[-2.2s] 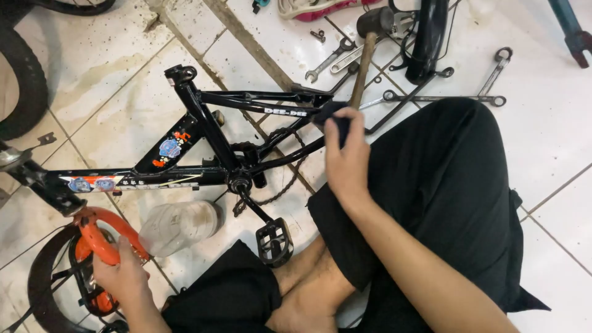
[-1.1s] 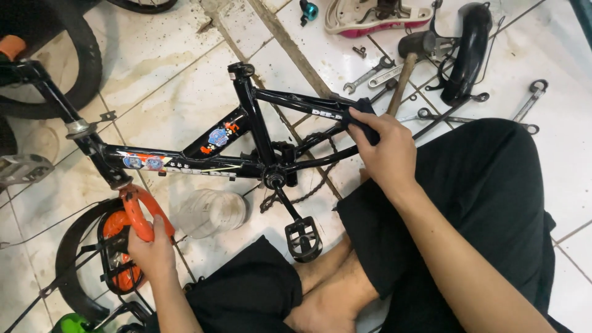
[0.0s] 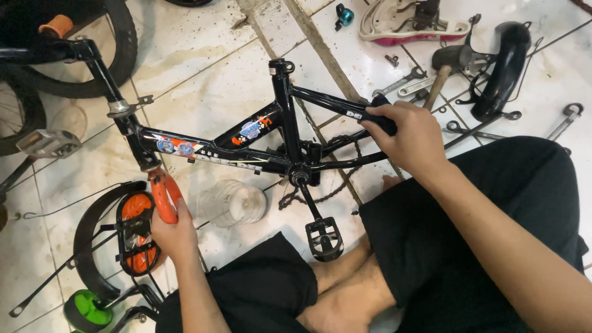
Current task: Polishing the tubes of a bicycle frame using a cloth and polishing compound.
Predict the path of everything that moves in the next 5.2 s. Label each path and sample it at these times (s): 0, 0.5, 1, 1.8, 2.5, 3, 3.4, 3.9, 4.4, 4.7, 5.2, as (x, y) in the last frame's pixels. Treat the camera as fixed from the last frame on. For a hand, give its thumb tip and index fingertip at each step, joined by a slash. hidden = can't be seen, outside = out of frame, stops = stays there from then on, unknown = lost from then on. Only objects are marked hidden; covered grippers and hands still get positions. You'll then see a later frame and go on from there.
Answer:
dark polishing cloth: (381, 113) (307, 84) (301, 83) (303, 89) (300, 89) (292, 99) (289, 110) (294, 99) (282, 85) (291, 96) (279, 84)
clear plastic jar of polishing compound: (233, 203) (233, 203) (233, 203) (233, 203) (233, 203) (233, 192) (239, 217) (240, 230) stops
left hand: (181, 198)/(174, 207) (172, 195)/(178, 211) (172, 192)/(180, 212) (176, 193)/(181, 214) (181, 191)/(177, 202) (242, 197)/(226, 207) (247, 237)/(224, 240) (178, 203)/(172, 209) (173, 195)/(178, 206) (177, 191)/(183, 210) (173, 191)/(182, 213)
right hand: (369, 123)/(369, 111) (304, 95)/(300, 86) (296, 97)/(295, 84) (297, 95)/(296, 84) (294, 96)/(289, 85) (286, 111)/(279, 103) (283, 121)/(282, 102) (292, 105)/(283, 95) (282, 92)/(274, 82) (292, 105)/(283, 100) (283, 97)/(272, 92)

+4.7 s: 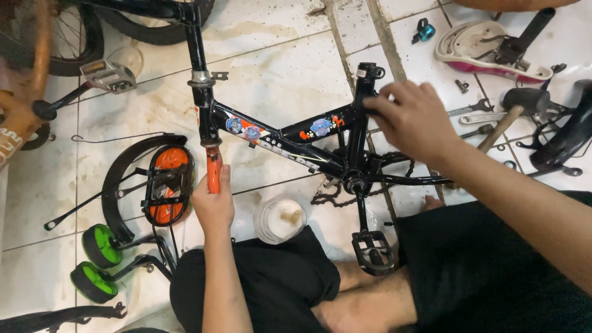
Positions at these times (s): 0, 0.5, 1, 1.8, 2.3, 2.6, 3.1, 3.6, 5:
dark polishing cloth: (376, 102) (371, 87) (359, 116) (350, 135) (364, 129) (327, 126) (338, 120) (338, 108) (323, 154)
right hand: (375, 112)/(366, 103) (371, 101)/(360, 93) (358, 126)/(354, 113) (353, 144)/(349, 132) (356, 123)/(364, 116) (326, 136)/(325, 123) (330, 120)/(332, 109) (334, 110)/(338, 101) (326, 142)/(327, 149)

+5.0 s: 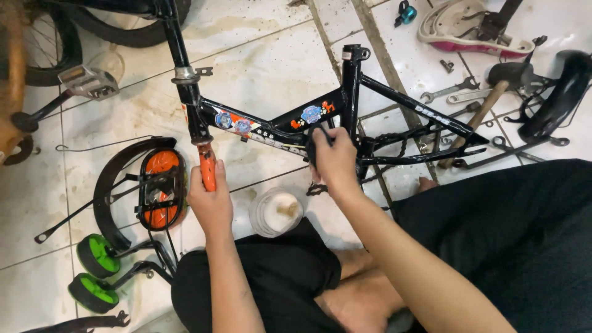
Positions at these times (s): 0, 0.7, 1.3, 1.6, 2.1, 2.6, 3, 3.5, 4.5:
dark polishing cloth: (316, 144) (318, 140) (306, 147) (322, 151) (320, 155) (293, 144) (276, 141) (301, 149) (251, 129)
left hand: (220, 159)/(216, 172) (220, 160)/(218, 173) (219, 159)/(219, 172) (218, 160)/(218, 172) (218, 160)/(217, 173) (216, 160)/(217, 174) (217, 160)/(218, 176) (218, 160)/(217, 182) (221, 163)/(222, 185)
right hand: (318, 132)/(320, 140) (317, 128)/(318, 135) (302, 148)/(303, 139) (320, 156)/(321, 146) (318, 159)/(315, 151) (296, 150)/(291, 140) (279, 148)/(277, 138) (301, 153)/(299, 143) (256, 132)/(254, 122)

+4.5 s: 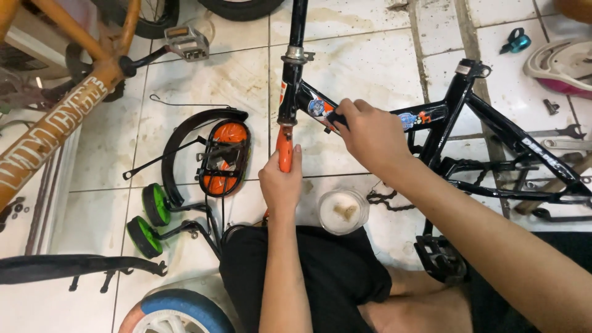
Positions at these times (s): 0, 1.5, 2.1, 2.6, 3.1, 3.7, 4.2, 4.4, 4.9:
black bicycle frame with orange fork: (405, 123) (399, 120) (400, 120) (399, 119) (398, 119) (395, 117) stops
dark polishing cloth: (338, 119) (316, 115) (343, 131) (393, 165) (394, 156) (390, 145) (410, 162) (394, 161) (393, 168)
right hand: (342, 123)/(343, 113) (318, 120)/(317, 109) (342, 139)/(341, 131) (391, 172)/(390, 163) (390, 159)/(390, 151) (385, 146)/(387, 138) (414, 165)/(411, 158) (395, 167)/(396, 156) (401, 181)/(395, 167)

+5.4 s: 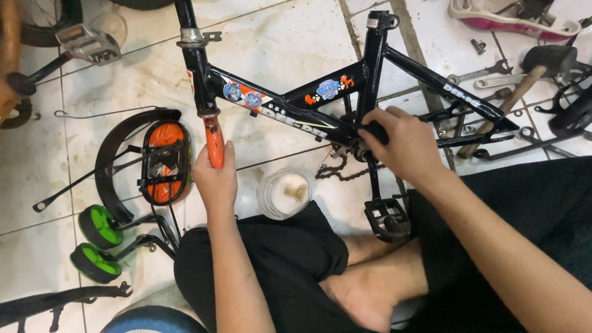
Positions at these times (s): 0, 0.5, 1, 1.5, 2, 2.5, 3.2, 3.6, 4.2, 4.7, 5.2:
dark polishing cloth: (374, 132) (383, 136) (372, 139) (357, 127) (401, 134) (386, 139) (403, 132) (393, 128) (397, 151) (406, 153) (401, 151)
left hand: (227, 141)/(227, 156) (227, 139)/(226, 153) (228, 138)/(226, 151) (227, 139)/(229, 149) (229, 140)/(227, 148) (224, 139)/(221, 149) (221, 138)/(221, 152) (221, 139)/(220, 152) (220, 139)/(195, 145) (428, 237)/(367, 199) (428, 222)/(382, 190)
right hand: (368, 135)/(366, 124) (373, 132)/(372, 132) (367, 140)/(366, 135) (353, 132)/(352, 128) (398, 141)/(395, 137) (380, 145)/(387, 129) (394, 137)/(403, 129) (380, 127)/(381, 119) (385, 154)/(387, 154) (400, 160)/(393, 145) (395, 153)/(391, 145)

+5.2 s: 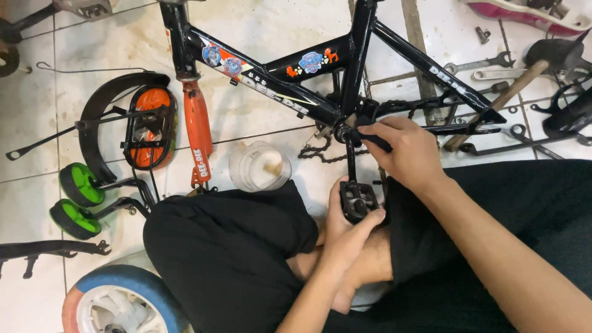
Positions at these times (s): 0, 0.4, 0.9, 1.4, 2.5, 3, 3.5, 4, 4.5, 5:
dark polishing cloth: (374, 138) (376, 139) (377, 138) (361, 133) hidden (359, 102) (377, 116) (364, 122) (369, 152) (367, 183)
left hand: (391, 212)/(353, 177) (368, 207)/(342, 176) (356, 213)/(343, 178) (373, 213)/(348, 176) (374, 208)/(347, 170) (371, 208)/(347, 174) (373, 209)/(348, 173) (369, 211)/(351, 173) (360, 206)/(349, 172) (346, 193)/(347, 170)
right hand: (368, 140)/(364, 131) (368, 142)/(366, 130) (373, 141)/(371, 128) (355, 131)/(349, 125) (335, 144)/(333, 142) (348, 109)/(354, 101) (366, 116)/(368, 108) (353, 121)/(359, 115) (354, 155)/(359, 151) (364, 186)/(355, 182)

